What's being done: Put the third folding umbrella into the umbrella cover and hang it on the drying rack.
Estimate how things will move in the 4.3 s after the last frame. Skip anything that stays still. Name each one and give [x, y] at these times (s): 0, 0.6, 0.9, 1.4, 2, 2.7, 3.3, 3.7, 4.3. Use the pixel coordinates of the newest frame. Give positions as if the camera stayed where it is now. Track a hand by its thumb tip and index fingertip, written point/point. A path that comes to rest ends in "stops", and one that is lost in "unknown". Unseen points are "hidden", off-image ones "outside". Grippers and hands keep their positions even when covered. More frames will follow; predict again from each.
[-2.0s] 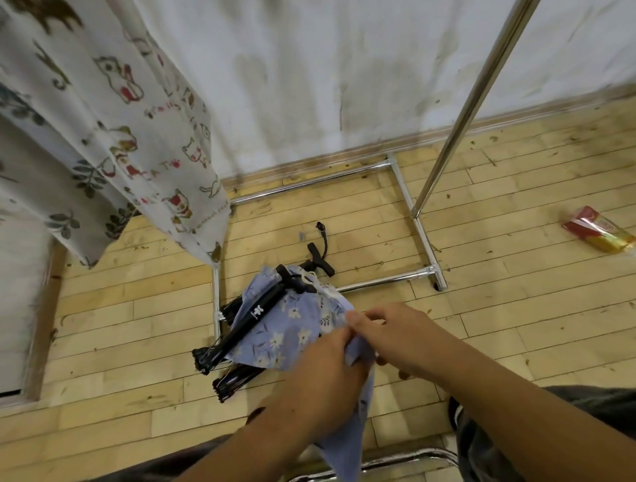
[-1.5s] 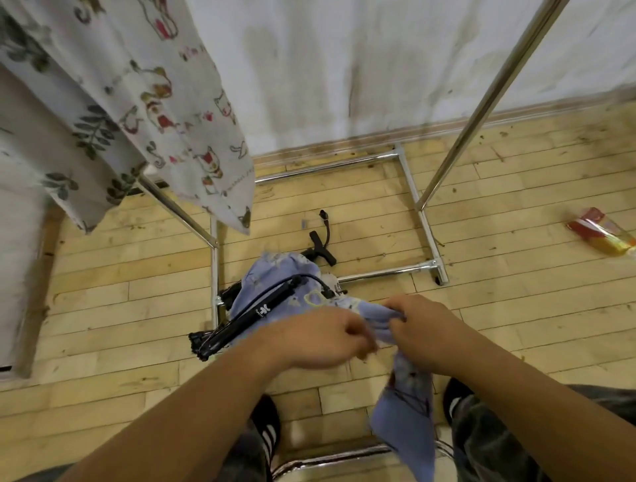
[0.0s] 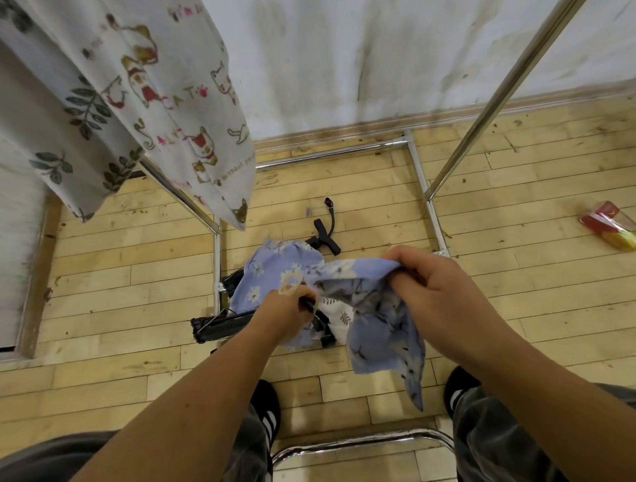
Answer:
blue floral drawstring cover: [376, 313] [412, 338] [413, 340] [412, 334] [376, 300] [377, 292] [360, 304] [362, 298] [356, 296]
black hand air pump with white logo: [246, 320] [247, 313] [246, 313] [248, 304] [260, 298] stops
left hand: [306, 309]/[313, 314] [306, 285]/[307, 274] [314, 290]/[301, 276] [301, 293]/[297, 265] [331, 292]/[344, 280] [375, 275]/[389, 247] [326, 289]/[326, 262] [334, 265]/[336, 251] [351, 256]/[351, 267]
right hand: [392, 268]/[367, 279] [403, 285]/[403, 296] [401, 293]/[406, 304] [402, 291]/[405, 302] [398, 301]/[382, 309] [392, 279]/[385, 272] [397, 263]/[399, 271] [386, 271]/[369, 264] [371, 299]/[372, 228]

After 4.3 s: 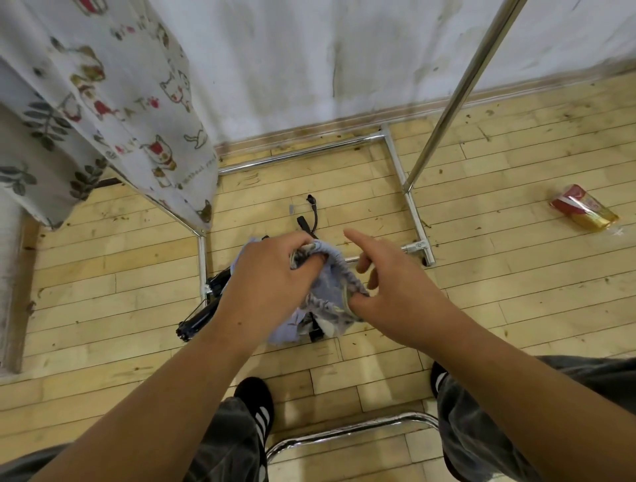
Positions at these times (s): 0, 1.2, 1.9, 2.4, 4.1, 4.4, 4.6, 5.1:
blue floral drawstring cover: [330, 288] [326, 265] [305, 275] [302, 250] hidden [323, 257] [333, 245] [329, 267]
left hand: [323, 250]/[324, 261] [302, 237]/[289, 250] [271, 216]/[269, 242] [273, 221]/[276, 243] unknown
right hand: [344, 290]/[343, 222] [370, 262]/[365, 261] [371, 275]/[375, 265] [410, 271]/[401, 271] [395, 279]/[391, 276] [391, 288]/[396, 289] [388, 277]/[394, 281] [414, 247]/[411, 261]

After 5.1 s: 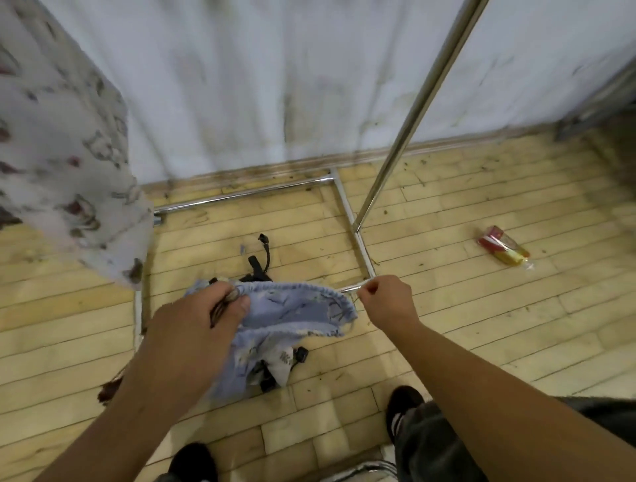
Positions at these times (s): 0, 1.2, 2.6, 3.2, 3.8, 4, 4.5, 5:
blue floral drawstring cover: [278, 318] [294, 306] [301, 299] [312, 361] [292, 366] [288, 378] [287, 346] [271, 334]
left hand: [247, 295]/[245, 313] [264, 279]/[266, 258] [272, 281]/[280, 264] [295, 303]/[308, 287] [297, 328]/[297, 231] [295, 334]/[299, 241] [255, 322]/[262, 280] [181, 362]/[173, 352]
right hand: [364, 288]/[362, 303] [340, 312]/[328, 297] [315, 320]/[309, 277] [299, 305]/[295, 286] [293, 327]/[263, 310] [292, 334]/[261, 323] [300, 310]/[304, 307] [296, 307]/[300, 303]

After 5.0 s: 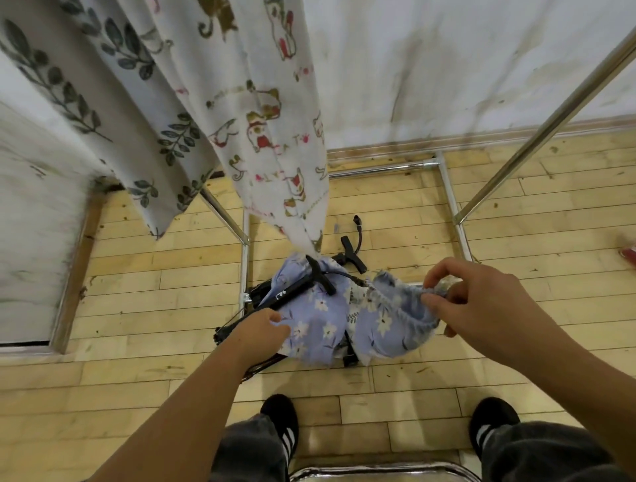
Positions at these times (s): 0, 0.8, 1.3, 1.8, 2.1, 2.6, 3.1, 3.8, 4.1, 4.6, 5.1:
blue floral drawstring cover: [390, 318] [368, 310] [377, 307] [378, 306] [386, 310] [436, 360] [501, 467] [518, 456] [509, 453] [513, 441] [502, 459]
black hand air pump with white logo: [278, 300] [270, 305] [272, 312] [282, 320] [290, 308] [285, 303] [284, 448] outside outside [323, 462] [321, 447]
left hand: [288, 324]/[279, 314] [274, 333]/[248, 305] [269, 333]/[253, 318] [286, 340]/[272, 328] [298, 325]/[289, 327] [289, 326]/[282, 312] [283, 438]/[280, 405] outside/[315, 475] [291, 473]/[307, 455] [283, 435]/[293, 421] [277, 412]/[293, 409]
right hand: [418, 295]/[425, 293] [392, 302]/[394, 297] [402, 300]/[406, 297] [406, 298]/[410, 295] [413, 296]/[417, 295] [462, 316]/[471, 314] [557, 416]/[574, 423] [593, 414]/[602, 415] [593, 397]/[600, 396] [577, 378]/[584, 378] [574, 372]/[571, 373]

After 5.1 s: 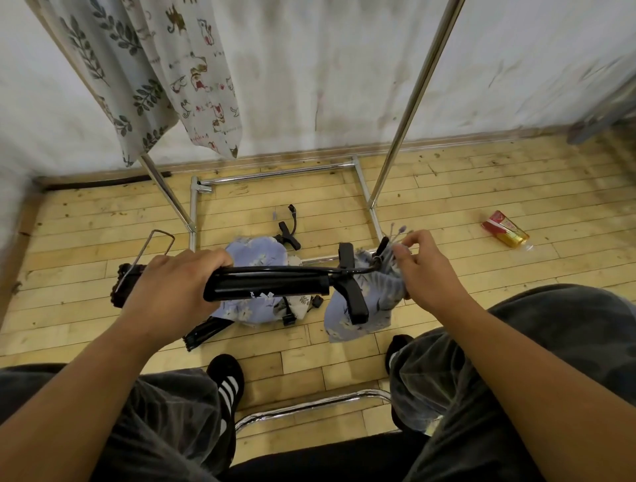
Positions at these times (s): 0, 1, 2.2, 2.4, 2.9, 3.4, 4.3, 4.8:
blue floral drawstring cover: [366, 306] [364, 304] [369, 296] [367, 292] [362, 299] [352, 289] [365, 257] [363, 249]
black hand air pump with white logo: [243, 283] [253, 296] [253, 286] [256, 287] [258, 300] [255, 298] [283, 299] [297, 303]
left hand: [217, 292]/[227, 278] [235, 308]/[240, 293] [235, 309]/[246, 287] [243, 313]/[249, 294] [240, 322]/[247, 306] [241, 318]/[240, 302] [275, 317]/[285, 280] [301, 319]/[309, 280]
right hand: [395, 241]/[398, 247] [366, 250]/[370, 254] [385, 235]/[389, 240] [383, 233]/[385, 240] [372, 237]/[376, 242] [362, 246]/[364, 247] [321, 258]/[325, 260] [315, 266]/[319, 267]

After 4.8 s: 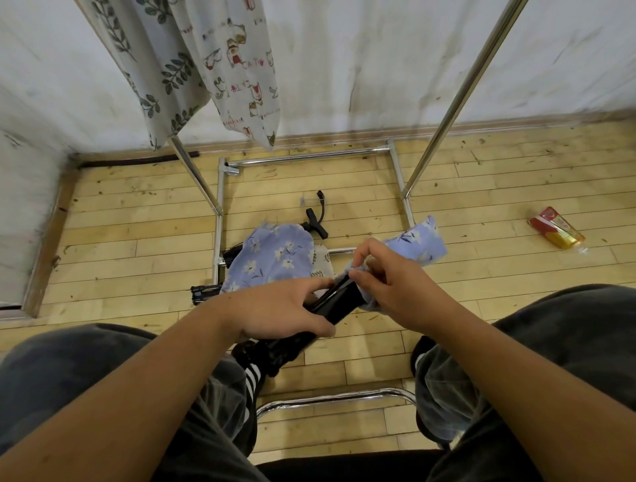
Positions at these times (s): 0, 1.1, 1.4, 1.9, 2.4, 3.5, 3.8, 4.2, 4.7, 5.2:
blue floral drawstring cover: [407, 253] [329, 311] [339, 297] [316, 289] [321, 282] [313, 276] [314, 274] [315, 278] [325, 280] [335, 286]
black hand air pump with white logo: [330, 308] [294, 323] [322, 311] [326, 289] [355, 256] [336, 284] [345, 282] [340, 282] [316, 265] [322, 257]
left hand: [334, 328]/[343, 283] [305, 294]/[280, 308] [303, 290]/[289, 317] [294, 255]/[296, 273] [293, 255]/[294, 259] [278, 235]/[304, 236] [282, 229]/[311, 230] [278, 240]/[300, 256] [276, 245]/[279, 235] [304, 248]/[298, 247]
right hand: [352, 269]/[356, 270] [348, 259]/[349, 262] [363, 252]/[365, 255] [363, 252]/[365, 255] [378, 244]/[377, 248] [360, 252]/[363, 257] [365, 246]/[367, 252] [367, 242]/[368, 247] [374, 240]/[373, 242] [367, 243]/[365, 250]

